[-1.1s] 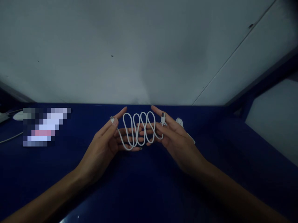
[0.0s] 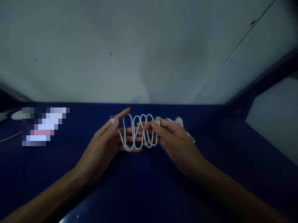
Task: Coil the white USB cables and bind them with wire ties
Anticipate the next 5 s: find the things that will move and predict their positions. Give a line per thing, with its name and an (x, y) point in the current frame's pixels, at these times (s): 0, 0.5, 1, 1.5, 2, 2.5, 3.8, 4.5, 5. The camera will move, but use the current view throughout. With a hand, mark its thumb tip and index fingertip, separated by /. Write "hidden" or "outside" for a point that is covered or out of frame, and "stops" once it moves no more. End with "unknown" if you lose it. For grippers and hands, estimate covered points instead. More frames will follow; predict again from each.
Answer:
white USB cable: (137, 132) (138, 133) (138, 135) (139, 137) (139, 138) (138, 138) (134, 142) stops
left hand: (121, 119)/(128, 109) (122, 120)/(130, 111) (128, 124)/(136, 117) (130, 125)/(139, 121) (130, 125)/(139, 121) (130, 125)/(139, 122) (117, 125)/(141, 122) (116, 127)/(139, 122) (117, 126)/(140, 120)
right hand: (152, 119)/(144, 129) (150, 121)/(140, 122) (146, 125)/(138, 125) (145, 126)/(136, 127) (146, 126)/(138, 128) (146, 126)/(137, 130) (147, 123)/(133, 130) (146, 125)/(131, 131) (146, 125)/(131, 131)

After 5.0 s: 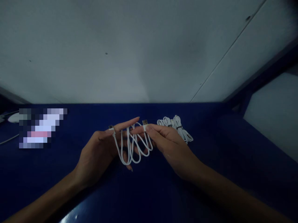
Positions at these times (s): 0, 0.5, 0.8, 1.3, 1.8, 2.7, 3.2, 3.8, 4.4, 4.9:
white USB cable: (132, 143) (133, 143) (133, 143) (133, 143) (132, 141) (135, 136) (134, 137) (134, 135) (132, 134) (134, 132)
left hand: (114, 126)/(137, 120) (115, 128)/(138, 121) (115, 127)/(139, 121) (111, 125)/(139, 119) (113, 125)/(132, 110) (120, 124)/(138, 123) (119, 124)/(134, 119) (120, 124)/(134, 115) (116, 122)/(127, 109) (117, 119)/(129, 110)
right hand: (143, 125)/(129, 131) (143, 125)/(131, 131) (145, 123)/(132, 130) (145, 123)/(131, 129) (147, 122)/(133, 128) (150, 120)/(143, 116) (148, 124)/(146, 118) (145, 123)/(140, 129) (148, 118)/(131, 129) (148, 120)/(135, 128)

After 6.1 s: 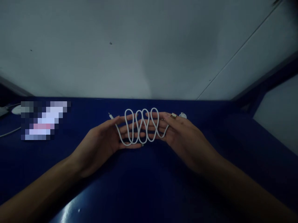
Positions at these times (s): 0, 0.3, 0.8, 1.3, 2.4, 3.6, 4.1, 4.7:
white USB cable: (141, 126) (140, 126) (139, 124) (140, 124) (139, 124) (136, 137) (133, 141) (137, 165)
left hand: (123, 118)/(138, 121) (119, 117)/(136, 121) (115, 115)/(132, 114) (114, 115)/(132, 114) (116, 115)/(132, 113) (134, 123)/(147, 117) (136, 129)/(141, 154) (142, 138)/(139, 172)
right hand: (160, 111)/(149, 114) (164, 108)/(151, 110) (164, 107)/(150, 109) (164, 106)/(151, 109) (164, 107)/(152, 111) (140, 140)/(132, 134) (140, 143)/(141, 115) (133, 158)/(141, 160)

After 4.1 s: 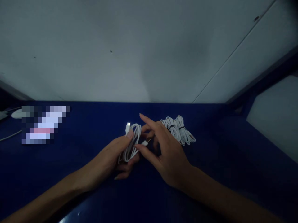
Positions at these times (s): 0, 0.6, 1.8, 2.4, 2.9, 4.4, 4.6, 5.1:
white USB cable: (132, 142) (135, 165) (144, 155) (145, 159) (145, 159) (145, 153) stops
left hand: (134, 131)/(140, 155) (140, 139)/(138, 172) (143, 145)/(140, 167) (146, 149)/(140, 172) (146, 155)/(144, 172) (146, 155)/(142, 170) (146, 153)/(140, 176) (145, 159)/(143, 165)
right hand: (138, 145)/(139, 117) (131, 158)/(140, 161) (146, 138)/(153, 157) (144, 142)/(153, 160) (145, 140)/(150, 158) (147, 136)/(151, 158) (145, 137)/(152, 157) (144, 138)/(156, 161)

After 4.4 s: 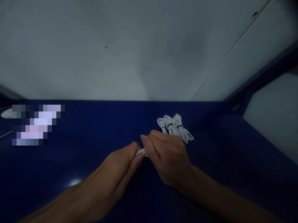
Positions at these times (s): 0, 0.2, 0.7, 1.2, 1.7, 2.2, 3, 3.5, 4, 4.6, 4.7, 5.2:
white USB cable: (142, 152) (143, 154) (144, 154) (142, 153) (142, 153) (142, 152) (142, 150) (123, 126) (125, 127) stops
left hand: (143, 155)/(140, 171) (143, 154)/(137, 176) (143, 159)/(140, 165) (140, 156)/(138, 168) (141, 157)/(140, 167) (143, 155)/(142, 166) (141, 153)/(136, 167) (125, 127)/(120, 143) (128, 128)/(123, 143) (130, 130)/(124, 145) stops
right hand: (144, 136)/(149, 157) (142, 137)/(150, 156) (142, 137)/(154, 161) (142, 137)/(147, 157) (142, 137)/(150, 159) (140, 137)/(151, 158) (146, 133)/(148, 153) (140, 138)/(143, 136) (138, 136)/(136, 137) (137, 142)/(136, 143) (138, 142)/(138, 145) (138, 140)/(131, 138)

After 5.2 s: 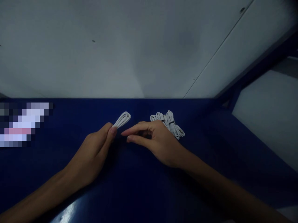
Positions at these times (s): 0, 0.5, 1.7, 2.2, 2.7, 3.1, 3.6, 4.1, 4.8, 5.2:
white USB cable: (115, 126) (116, 127) (116, 129) (119, 132) (121, 132) stops
black wire tie: (129, 136) (128, 142) (131, 138) (125, 130) (121, 134) stops
left hand: (119, 129)/(114, 144) (119, 130)/(113, 145) (120, 129)/(115, 147) (122, 133)/(119, 147) (123, 135)/(121, 150) (123, 139)/(125, 150) (124, 141)/(130, 150) (119, 130)/(111, 150) (118, 133)/(111, 153) (119, 128)/(112, 154)
right hand: (128, 138)/(120, 136) (126, 142)/(115, 141) (127, 136)/(128, 139) (130, 135)/(126, 136) (127, 139)/(122, 139) (129, 139)/(119, 136) (131, 140)/(119, 136) (124, 139)/(136, 122) (120, 139)/(124, 139) (120, 138)/(116, 147)

